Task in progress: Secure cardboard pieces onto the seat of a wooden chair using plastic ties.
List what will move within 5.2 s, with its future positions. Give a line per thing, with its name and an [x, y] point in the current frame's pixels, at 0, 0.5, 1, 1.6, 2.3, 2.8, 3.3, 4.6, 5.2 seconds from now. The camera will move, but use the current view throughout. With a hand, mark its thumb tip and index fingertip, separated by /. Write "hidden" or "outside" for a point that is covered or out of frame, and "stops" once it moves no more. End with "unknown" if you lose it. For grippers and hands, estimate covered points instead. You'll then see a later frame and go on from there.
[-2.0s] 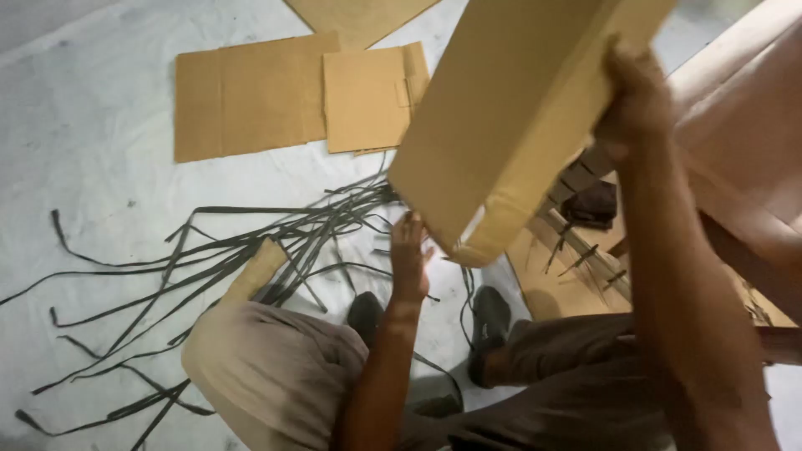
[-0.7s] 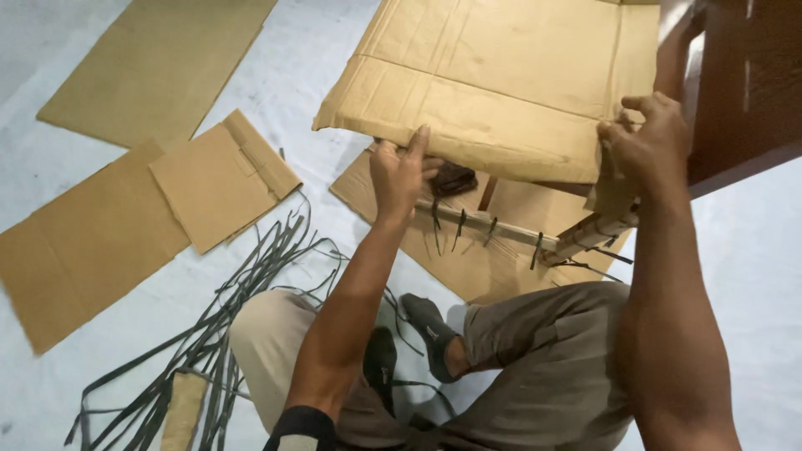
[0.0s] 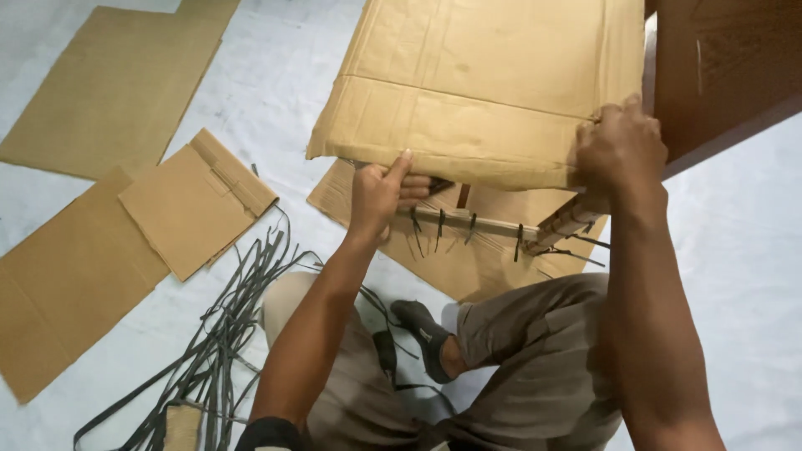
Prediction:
large creased cardboard sheet with folded edges: [482, 75] [489, 69] [490, 73] [494, 75] [530, 102] [532, 98] [535, 96] [523, 98] [518, 108]
wooden chair: [564, 207] [564, 207] [552, 202] [551, 167] [541, 116] [533, 109] [541, 110] [513, 140] [510, 150]
left hand: [408, 155]/[421, 179] [337, 99]/[334, 101] [359, 88]/[351, 104] [373, 82]/[382, 103] [456, 164]/[460, 161] [457, 109]/[428, 130] [407, 34]/[410, 39] [418, 176]/[433, 171] [426, 208]/[431, 204]
right hand: [584, 129]/[602, 124] [659, 122]/[668, 129] [678, 123]/[715, 123] [713, 83]/[725, 71] [784, 57]/[774, 71] [558, 172]/[591, 178] [563, 183]/[552, 179] [707, 157]/[694, 159] [716, 154]/[696, 157]

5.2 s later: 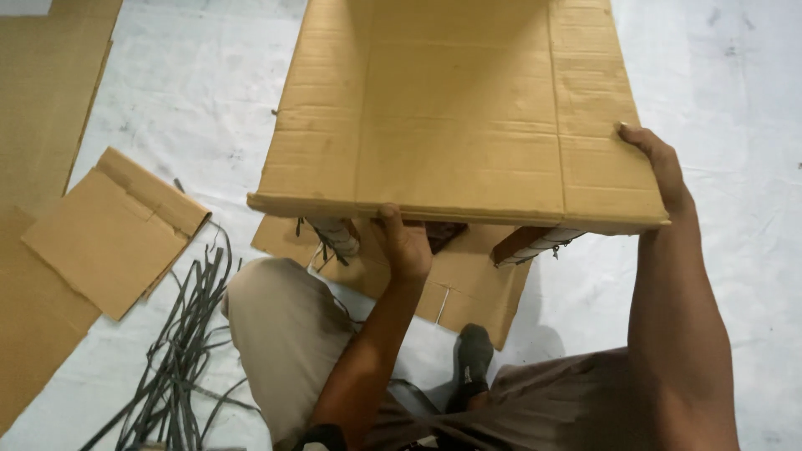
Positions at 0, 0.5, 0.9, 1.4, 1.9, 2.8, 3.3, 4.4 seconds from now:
large creased cardboard sheet with folded edges: [457, 100] [454, 110] [451, 132] [334, 155] stops
wooden chair: [457, 144] [417, 168] stops
bunch of dark plastic ties: [178, 357] [178, 357] [178, 357] [178, 357] [178, 357] [178, 357] [178, 357] [97, 386]
left hand: [388, 212]/[392, 207] [393, 214]/[385, 193] [373, 228]/[370, 212] [357, 263]/[350, 252] [326, 308]/[330, 305] [278, 318]/[271, 309] [323, 293]/[324, 289] [205, 289]/[190, 280]
right hand: [633, 132]/[616, 133] [563, 154]/[586, 122] [383, 222]/[392, 179] [286, 284]/[276, 281] [355, 296]/[348, 288] [363, 301]/[367, 289] [330, 282]/[341, 288] [343, 333]/[339, 295]

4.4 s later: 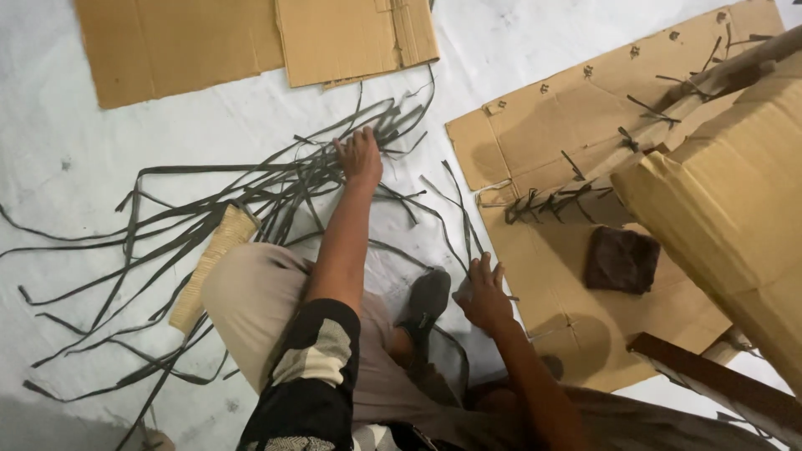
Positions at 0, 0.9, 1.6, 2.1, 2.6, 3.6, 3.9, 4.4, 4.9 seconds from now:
bunch of dark plastic ties: [276, 190] [303, 223] [309, 221] [306, 222] [302, 225] [308, 244] stops
long dark plastic tie: hidden hidden hidden hidden hidden [481, 257] [518, 253] [501, 232] [486, 250]
left hand: [370, 150]/[366, 132] [433, 240]/[430, 244] [428, 245]/[430, 243] [428, 245]/[430, 242] [427, 241]/[429, 235] [462, 235]/[458, 205] [490, 252]/[480, 255] [477, 199]/[463, 198] [426, 255]/[432, 241]
right hand: [455, 298]/[476, 261] [481, 258]/[486, 253] [514, 238]/[522, 231] [499, 228]/[495, 228] [506, 223]/[500, 226] [564, 242]/[554, 241] [618, 238]/[606, 246] [588, 223]/[575, 240] [579, 245]/[559, 242]

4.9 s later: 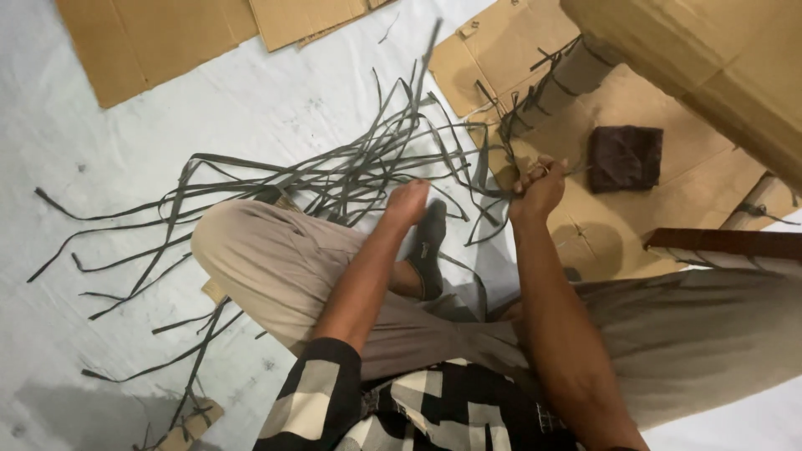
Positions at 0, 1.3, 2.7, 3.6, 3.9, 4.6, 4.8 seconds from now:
long dark plastic tie: [476, 185] [504, 143] [551, 251] [595, 223] [609, 213] [561, 174] [571, 176]
left hand: [422, 204]/[425, 190] [479, 157]/[477, 152] outside [699, 349]/[669, 365] [730, 271]/[735, 269] [635, 206]/[611, 185] [652, 231]/[660, 221]
right hand: [564, 157]/[544, 158] [509, 180]/[553, 172] [633, 169]/[649, 169] [775, 276]/[743, 294] [740, 286]/[724, 298] [777, 286]/[742, 288] [776, 298]/[743, 301]

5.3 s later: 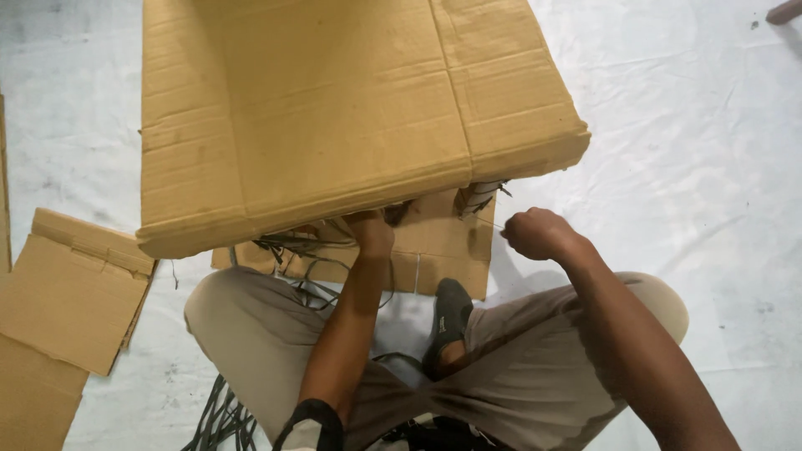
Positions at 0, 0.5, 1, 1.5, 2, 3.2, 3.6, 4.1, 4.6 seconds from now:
long dark plastic tie: [313, 243] [303, 251] [287, 254] [312, 240] hidden [549, 32] [103, 245] [249, 125] [307, 128]
left hand: [357, 203]/[353, 196] [376, 206]/[383, 211] [346, 202]/[339, 198] [416, 210]/[369, 185] [408, 193]/[377, 167] [173, 239]/[137, 238] outside [438, 10]/[475, 20] [545, 33]/outside
right hand: [514, 236]/[512, 244] [545, 166]/[528, 185] [551, 183]/[554, 199] [556, 179]/[555, 175] [517, 109]/[511, 108] [538, 55]/[533, 61] [528, 51]/[531, 57] [521, 60]/[523, 57] [514, 77]/[515, 67]

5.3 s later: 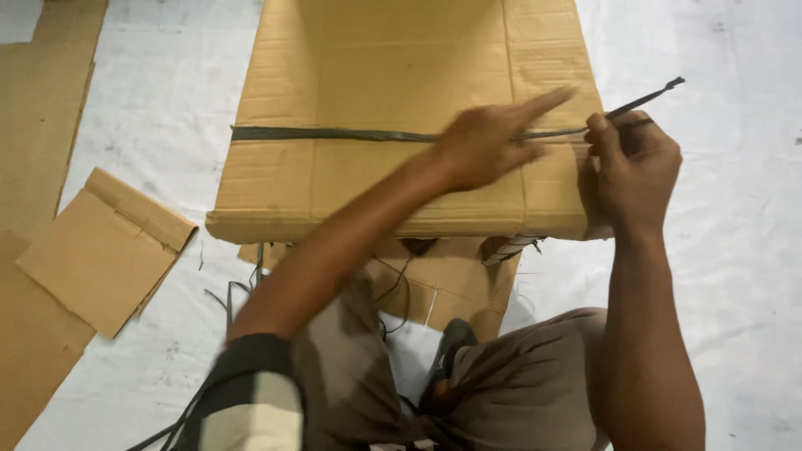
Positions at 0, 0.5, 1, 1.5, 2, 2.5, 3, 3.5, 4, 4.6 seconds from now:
long dark plastic tie: [388, 135] [396, 135] [429, 143] [401, 146] [399, 144] [396, 146] [400, 144] [395, 153] [387, 152] [395, 153]
left hand: [544, 144]/[557, 91] [241, 147]/[235, 139] [388, 158]/[395, 136] [588, 129]/[586, 133] [589, 135]/[586, 136] [584, 140]/[583, 133] [593, 143]/[610, 126] [600, 137]/[595, 134] [592, 136]/[581, 132] [596, 154]/[604, 145]
right hand: [593, 118]/[594, 135] [576, 129]/[583, 134] [619, 122]/[616, 127] [634, 129]/[643, 123] [617, 150]/[627, 142] [611, 130]/[617, 134] [618, 132]/[600, 151] [611, 123]/[610, 138] [586, 154]/[590, 146] [599, 139]/[602, 141]

